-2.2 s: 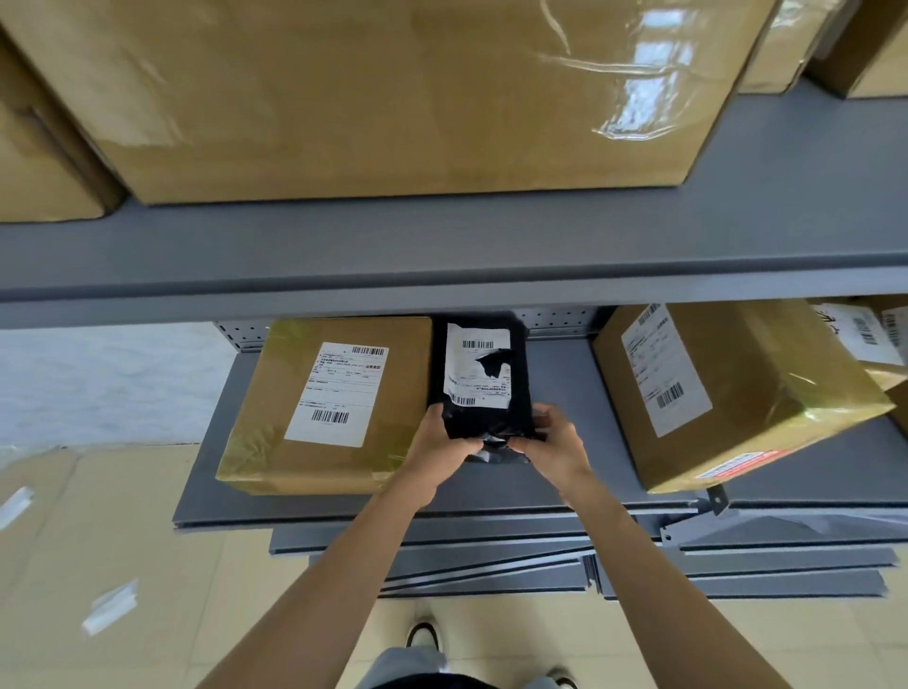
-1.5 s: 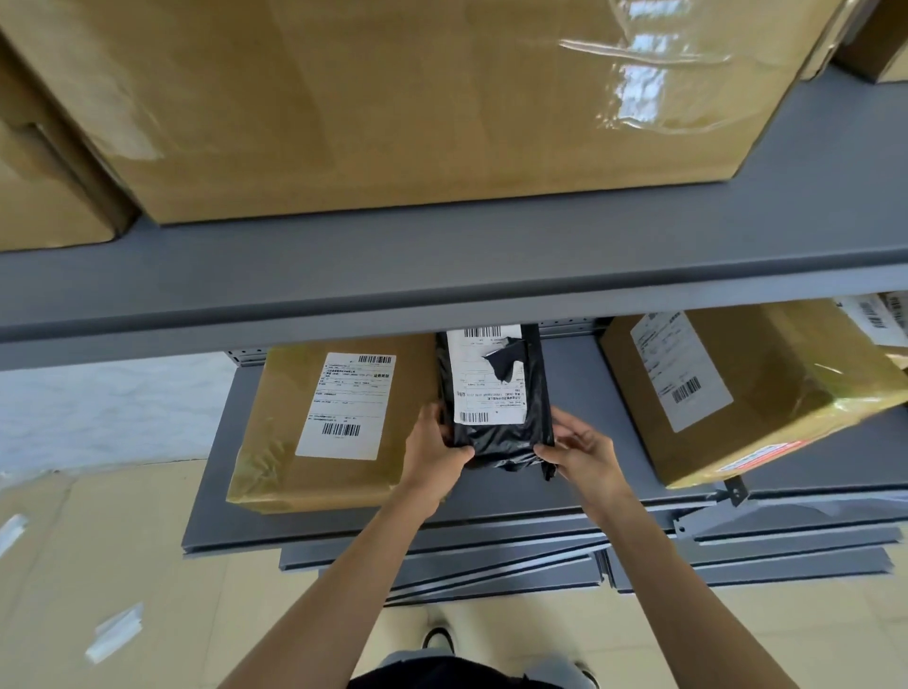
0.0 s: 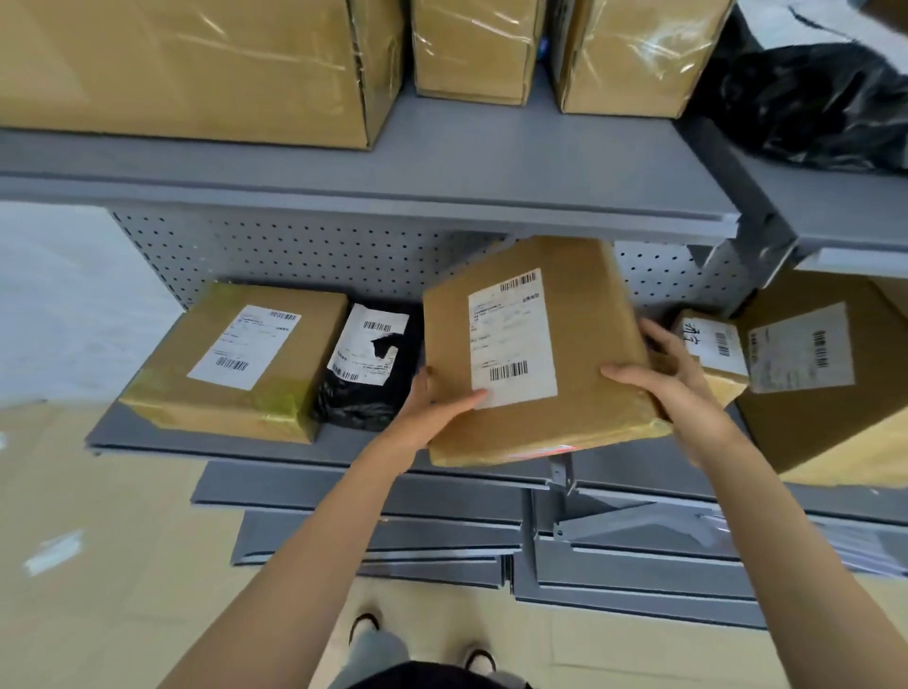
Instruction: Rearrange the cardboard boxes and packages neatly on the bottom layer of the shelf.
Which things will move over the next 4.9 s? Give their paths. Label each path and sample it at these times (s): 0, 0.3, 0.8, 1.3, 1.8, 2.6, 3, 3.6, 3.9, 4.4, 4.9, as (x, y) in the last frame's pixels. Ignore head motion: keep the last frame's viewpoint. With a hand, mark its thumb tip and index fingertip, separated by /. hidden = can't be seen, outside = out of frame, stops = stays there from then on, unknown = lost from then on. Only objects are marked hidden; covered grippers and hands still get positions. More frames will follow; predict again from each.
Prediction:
taped cardboard box with red sticker: (536, 355) (508, 361) (492, 380) (489, 378) (480, 378) stops
small cardboard box with white label: (712, 355) (712, 355) (712, 355) (712, 355) (713, 360) (699, 367) (676, 384) (626, 354) (631, 352) stops
flat cardboard box with slanted label: (830, 376) (830, 376) (830, 376) (830, 376) (830, 376) (830, 376) (830, 376) (830, 376) (830, 376) (830, 376) (800, 369)
left hand: (490, 392)/(433, 364) (445, 420)/(397, 355) (442, 400)/(406, 350) (463, 373)/(435, 329) (643, 394)/(619, 366) (671, 348)/(646, 338) (648, 388)/(624, 363) (595, 364)/(590, 343) (613, 359)/(599, 319) (722, 433)/(707, 397) (782, 451)/(743, 442)
right hand: (597, 377)/(631, 316) (583, 404)/(598, 368) (562, 398)/(574, 398) (602, 390)/(640, 388) (673, 365)/(743, 363) (695, 426)/(731, 365) (691, 426)/(715, 388) (653, 393)/(664, 363) (692, 387)/(723, 375) (857, 411)/outside (847, 412)/outside

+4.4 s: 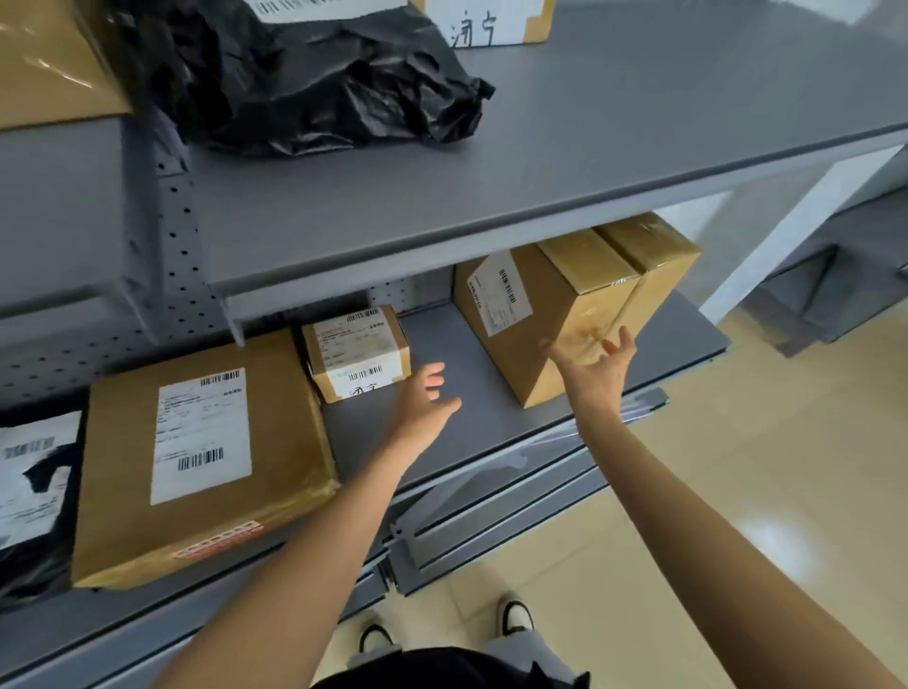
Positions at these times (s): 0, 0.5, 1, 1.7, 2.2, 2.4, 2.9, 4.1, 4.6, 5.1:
flat cardboard box with slanted label: (543, 313) (538, 296) (475, 321) (453, 378) (510, 368) (508, 359) (506, 355) (529, 358) (519, 361) (507, 362)
left hand: (458, 398)/(441, 365) (505, 394)/(483, 393) (487, 415)/(475, 405) (358, 393)/(366, 398) (478, 414)/(418, 381) (472, 396)/(417, 368) (465, 388)/(415, 361) (491, 390)/(451, 364) (455, 384)/(399, 378) (406, 355)/(350, 363)
right hand: (541, 336)/(615, 327) (535, 340)/(593, 329) (524, 407)/(515, 408) (601, 372)/(570, 362) (619, 380)/(596, 387) (613, 372)/(596, 381) (611, 370)/(597, 373) (625, 337)/(667, 301) (609, 357)/(661, 311) (600, 355)/(654, 312)

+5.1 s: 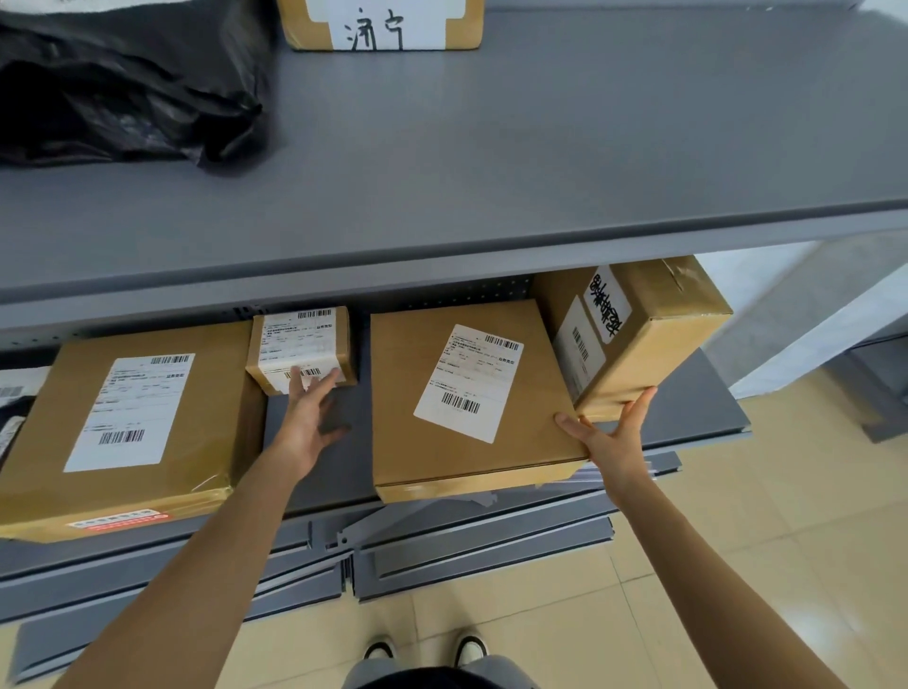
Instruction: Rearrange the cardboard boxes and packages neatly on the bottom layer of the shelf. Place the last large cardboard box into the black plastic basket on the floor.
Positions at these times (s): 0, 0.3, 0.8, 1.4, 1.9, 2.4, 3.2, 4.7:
cardboard box with handwritten label: (631, 331) (641, 332) (775, 358) hidden hidden hidden hidden hidden
left hand: (342, 372)/(297, 367) (425, 404)/(365, 371) (547, 413)/(469, 329) (829, 525)/(795, 489) outside/(847, 682) unknown
right hand: (558, 413)/(642, 375) (588, 362)/(713, 340) (691, 381)/(761, 385) (841, 572)/(808, 539) outside unknown

